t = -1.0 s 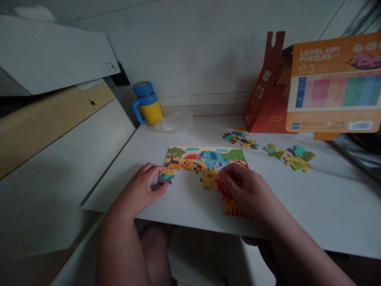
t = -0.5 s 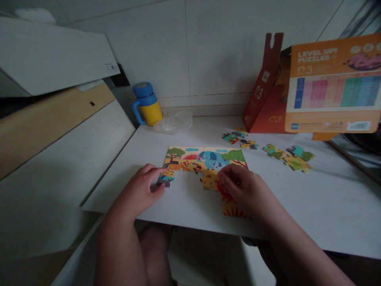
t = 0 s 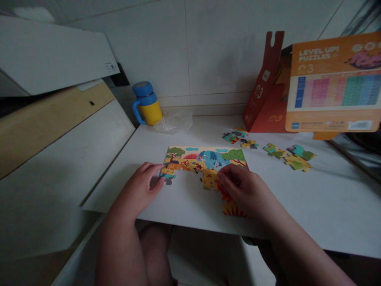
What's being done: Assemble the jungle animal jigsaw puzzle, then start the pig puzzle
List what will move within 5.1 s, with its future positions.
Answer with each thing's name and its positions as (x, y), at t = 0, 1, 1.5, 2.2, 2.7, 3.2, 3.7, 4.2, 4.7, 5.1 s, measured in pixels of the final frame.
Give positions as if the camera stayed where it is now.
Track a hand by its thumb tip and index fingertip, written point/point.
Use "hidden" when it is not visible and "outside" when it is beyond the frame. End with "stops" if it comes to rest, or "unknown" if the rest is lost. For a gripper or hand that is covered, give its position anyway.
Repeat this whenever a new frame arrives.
yellow puzzle piece with green plant: (298, 164) (298, 164) (298, 164) (284, 158) (252, 171) (240, 171) (234, 172) (226, 177) (220, 200) (219, 200)
left hand: (161, 177)/(166, 168) (172, 181)/(170, 172) (175, 179)/(171, 171) (174, 176)/(171, 172) (191, 169)/(190, 166) (215, 179)/(219, 165) (224, 188)/(223, 162) (214, 189)/(214, 169) (211, 220)/(209, 194) (211, 220)/(209, 194)
right hand: (219, 176)/(221, 182) (235, 174)/(233, 176) (293, 163)/(319, 169) (279, 166)/(291, 168) (238, 180)/(234, 171) (231, 172)/(222, 170) (230, 172)/(229, 172) (230, 169)/(228, 172) (233, 164)/(233, 166) (231, 166)/(231, 167)

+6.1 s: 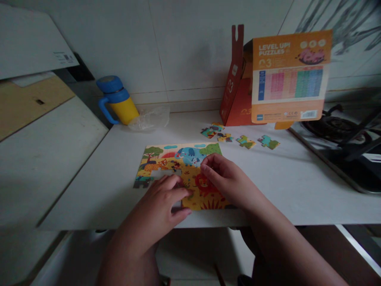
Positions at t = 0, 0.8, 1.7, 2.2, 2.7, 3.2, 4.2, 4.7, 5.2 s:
green and yellow bush puzzle piece: (245, 141) (245, 141) (245, 141) (245, 141) (247, 141) (251, 148) (250, 155) (239, 158) (186, 192)
left hand: (187, 210)/(191, 200) (191, 212)/(196, 200) (190, 210)/(193, 208) (189, 208)/(197, 199) (176, 206)/(175, 185) (178, 204)/(178, 184) (175, 184)/(175, 182) (181, 189)/(181, 177) (182, 201)/(189, 177)
right hand: (202, 166)/(203, 170) (201, 168)/(201, 173) (200, 169)/(201, 175) (245, 153)/(246, 148) (242, 155)/(247, 144) (249, 154)/(251, 149) (246, 161)/(256, 148) (238, 157)/(244, 147) (192, 188)/(193, 174)

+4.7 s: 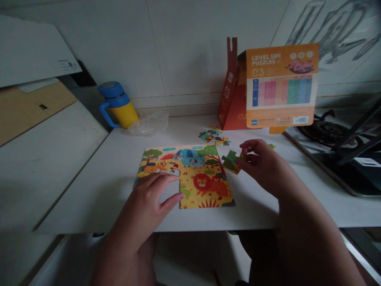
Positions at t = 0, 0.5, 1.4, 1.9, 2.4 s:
green and yellow bush puzzle piece: (232, 162) (181, 195) (169, 198) stops
left hand: (179, 193)/(178, 181) (179, 205)/(186, 181) (175, 213)/(172, 190) (174, 205)/(174, 193) (173, 205)/(174, 192)
right hand: (234, 161)/(240, 151) (189, 191)/(190, 178) (191, 190)/(185, 189) (189, 191)/(184, 189) (267, 156)/(272, 145)

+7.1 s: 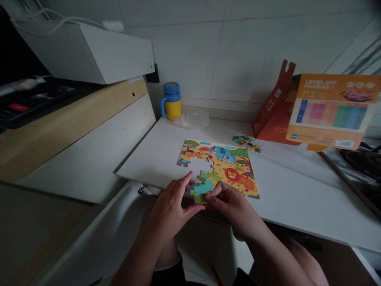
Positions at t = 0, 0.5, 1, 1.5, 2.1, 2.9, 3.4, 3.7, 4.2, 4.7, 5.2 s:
turquoise and green puzzle piece: (202, 191) (204, 171) (202, 165) (198, 166) (198, 167) (178, 162) (192, 163) (201, 166) (198, 169) (202, 166) (194, 161)
left hand: (200, 206)/(193, 175) (201, 184)/(205, 162) (200, 173)/(202, 157) (196, 176)/(198, 159) (196, 176)/(199, 160) (179, 170)/(179, 155) (191, 172)/(194, 156) (199, 176)/(203, 160) (197, 179)/(199, 162) (201, 175)/(205, 159) (195, 170)/(196, 155)
right hand: (209, 195)/(215, 199) (208, 175)/(213, 182) (210, 175)/(208, 163) (213, 175)/(209, 168) (211, 175)/(208, 171) (210, 175)/(208, 173) (210, 175)/(209, 174) (216, 170)/(213, 170) (218, 169)/(216, 169) (218, 169)/(215, 170) (223, 167)/(221, 168)

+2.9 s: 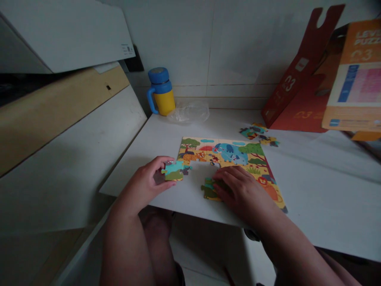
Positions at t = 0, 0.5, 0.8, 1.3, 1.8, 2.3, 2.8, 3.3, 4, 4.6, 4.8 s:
turquoise and green puzzle piece: (173, 171) (192, 171) (204, 174) (200, 178) (205, 173) (194, 167) (208, 169) (191, 176) (195, 186) stops
left hand: (175, 181)/(174, 162) (192, 182)/(194, 162) (203, 187)/(206, 166) (200, 191)/(201, 169) (205, 186)/(208, 164) (196, 180)/(196, 160) (208, 180)/(209, 161) (190, 188)/(192, 168) (195, 194)/(198, 176) (203, 197)/(207, 183) (203, 196)/(207, 182)
right hand: (217, 185)/(214, 181) (216, 185)/(215, 183) (224, 179)/(220, 178) (228, 176)/(224, 176) (227, 176)/(223, 177) (233, 173)/(230, 174) (237, 171)/(236, 174) (236, 172)/(234, 175) (232, 173)/(232, 177) stops

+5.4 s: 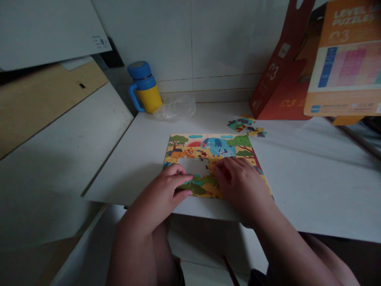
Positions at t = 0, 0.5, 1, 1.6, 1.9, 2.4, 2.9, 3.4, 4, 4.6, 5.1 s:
yellow puzzle piece with dark bird: (257, 132) (257, 132) (257, 132) (255, 130) (258, 139) (257, 143) (207, 155) (203, 162) stops
left hand: (189, 191)/(196, 179) (191, 193)/(197, 185) (192, 193)/(198, 184) (187, 193)/(190, 187) (188, 193)/(190, 186) (188, 193)/(190, 185) (196, 197)/(197, 188) (200, 195)/(202, 190) (202, 195)/(204, 191) (205, 193)/(205, 179) (207, 195)/(206, 184)
right hand: (217, 168)/(219, 173) (214, 170)/(215, 173) (218, 173)/(217, 163) (254, 135)/(255, 129) (254, 137)/(261, 138) (250, 134)/(254, 133) (206, 156)/(207, 151) (201, 168)/(199, 157) (201, 173)/(201, 166) (231, 136)/(233, 135) (237, 129)/(244, 129)

